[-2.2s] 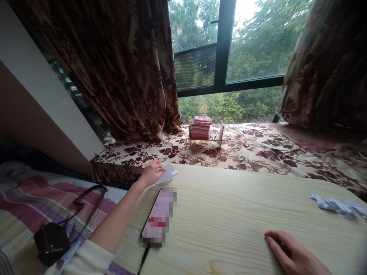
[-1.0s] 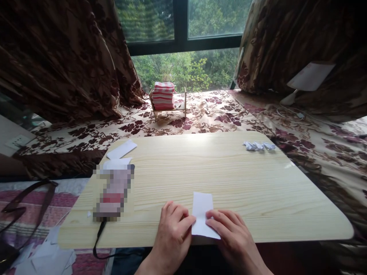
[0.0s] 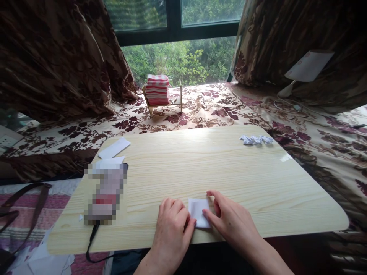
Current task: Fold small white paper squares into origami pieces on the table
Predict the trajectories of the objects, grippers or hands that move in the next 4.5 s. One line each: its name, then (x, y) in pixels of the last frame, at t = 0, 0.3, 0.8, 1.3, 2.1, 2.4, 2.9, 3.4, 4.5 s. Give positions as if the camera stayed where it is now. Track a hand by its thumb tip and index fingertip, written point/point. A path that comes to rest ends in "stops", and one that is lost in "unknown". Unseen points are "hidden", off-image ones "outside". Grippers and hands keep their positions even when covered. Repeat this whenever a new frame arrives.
small white paper square: (199, 213) (199, 224) (194, 237) (192, 235) (190, 230) (193, 233) (201, 232) (204, 241) (204, 252)
left hand: (192, 217)/(190, 226) (190, 227)/(190, 236) (186, 239)/(187, 246) (108, 176)/(113, 169) (145, 199)/(147, 190) (184, 238)/(186, 240) (188, 237)/(195, 242) (190, 239)/(194, 244) (187, 245)/(189, 253)
right hand: (208, 209)/(208, 197) (205, 219)/(206, 216) (200, 229)/(197, 226) (199, 227)/(199, 233) (199, 223)/(197, 227) (203, 228)/(199, 231) (206, 229)/(205, 235) (206, 223)/(207, 231) (207, 231)/(206, 225)

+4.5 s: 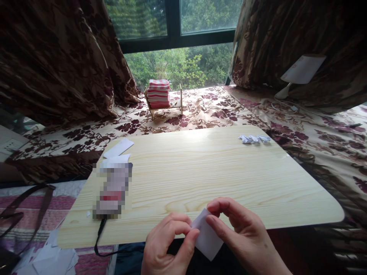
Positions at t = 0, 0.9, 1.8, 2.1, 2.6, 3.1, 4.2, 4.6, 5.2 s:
small white paper square: (206, 235) (205, 233) (203, 226) (204, 223) (204, 231) (192, 198) (157, 182) (192, 192) (192, 191)
left hand: (191, 230)/(193, 235) (191, 231)/(193, 236) (202, 226)/(206, 228) (196, 220)/(201, 230) (192, 225)/(195, 236) (184, 204)/(188, 209) (162, 194)/(163, 197) (186, 203)/(189, 204) (186, 205)/(185, 216)
right hand: (209, 217)/(208, 212) (206, 218)/(202, 215) (209, 209)/(209, 217) (209, 207)/(208, 215) (207, 212)/(207, 221) (200, 210)/(195, 202) (226, 186)/(228, 197) (199, 204)/(200, 215) (199, 204)/(201, 216)

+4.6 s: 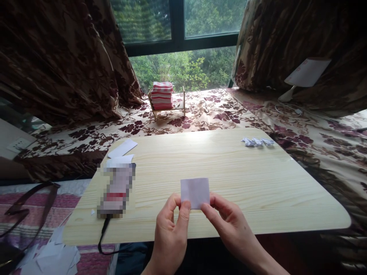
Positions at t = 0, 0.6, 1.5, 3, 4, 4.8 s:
small white paper square: (195, 192) (195, 192) (172, 185) (194, 194) (206, 215) (208, 216)
left hand: (189, 203)/(192, 204) (189, 205)/(187, 216) (168, 197)/(166, 206) (185, 206)/(183, 217) (203, 209)/(213, 213) (200, 221)/(213, 227)
right hand: (202, 204)/(203, 216) (201, 205)/(204, 216) (222, 193)/(223, 200) (218, 191)/(216, 199) (208, 208)/(200, 208) (211, 215)/(204, 219)

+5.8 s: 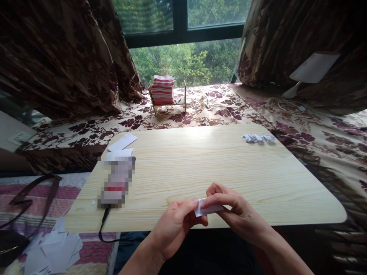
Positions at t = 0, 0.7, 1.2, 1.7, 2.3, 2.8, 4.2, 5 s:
left hand: (199, 200)/(209, 214) (203, 198)/(214, 209) (203, 198)/(212, 212) (204, 198)/(214, 213) (203, 197)/(217, 211) (200, 196)/(212, 213) (199, 198)/(213, 207) (201, 198)/(213, 216)
right hand: (209, 205)/(199, 210) (209, 204)/(206, 209) (209, 205)/(207, 212) (209, 204)/(206, 210) (209, 199)/(204, 197) (210, 190)/(206, 194) (206, 195)/(202, 196) (206, 194)/(202, 195)

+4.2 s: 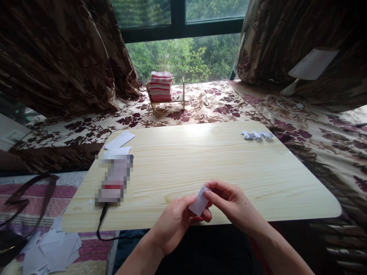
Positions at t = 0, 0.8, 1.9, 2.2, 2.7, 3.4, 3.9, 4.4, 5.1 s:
small white paper square: (200, 201) (201, 201) (201, 201) (202, 200) (203, 200) (196, 212) (200, 204) (204, 199) (207, 199)
left hand: (197, 195)/(211, 204) (199, 196)/(211, 213) (203, 201)/(213, 202) (203, 202)/(213, 205) (201, 204)/(203, 223) (193, 210)/(189, 232) (197, 199)/(200, 216) (196, 205)/(205, 197) (213, 225)/(209, 200)
right hand: (204, 193)/(201, 194) (204, 192)/(200, 193) (201, 198)/(198, 197) (200, 200)/(200, 203) (198, 201)/(204, 212) (201, 194)/(199, 200) (202, 198)/(204, 208) (210, 191)/(210, 198) (219, 209)/(206, 194)

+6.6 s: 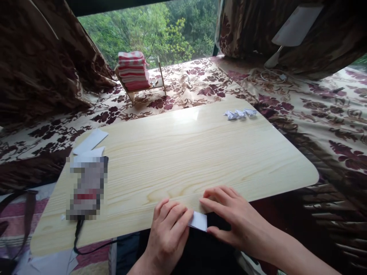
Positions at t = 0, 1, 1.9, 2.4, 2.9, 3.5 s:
small white paper square: (198, 221) (182, 201) (181, 197) stops
left hand: (185, 217)/(196, 214) (172, 200)/(176, 196) (175, 219)/(178, 203) (173, 218)/(177, 204) (173, 216)/(178, 205) (174, 219)/(176, 205)
right hand: (212, 222)/(200, 207) (193, 196)/(191, 201) (198, 218)/(181, 205) (199, 215)/(187, 209) (192, 216)/(183, 209) (203, 203)/(186, 197)

